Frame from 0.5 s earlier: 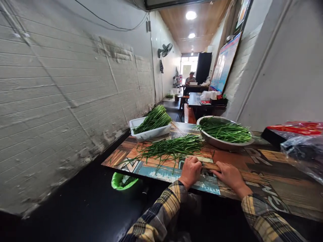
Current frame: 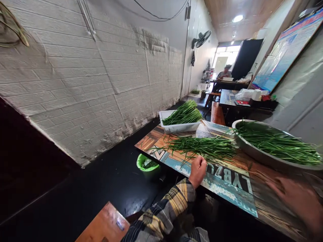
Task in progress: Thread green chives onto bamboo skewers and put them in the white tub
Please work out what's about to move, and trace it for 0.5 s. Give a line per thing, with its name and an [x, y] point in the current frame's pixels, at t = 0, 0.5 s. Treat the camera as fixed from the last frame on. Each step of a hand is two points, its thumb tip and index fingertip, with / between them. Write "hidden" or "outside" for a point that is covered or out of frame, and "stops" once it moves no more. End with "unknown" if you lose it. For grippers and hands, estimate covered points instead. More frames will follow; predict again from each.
left hand: [203, 162]/[204, 166] [209, 167]/[210, 170]

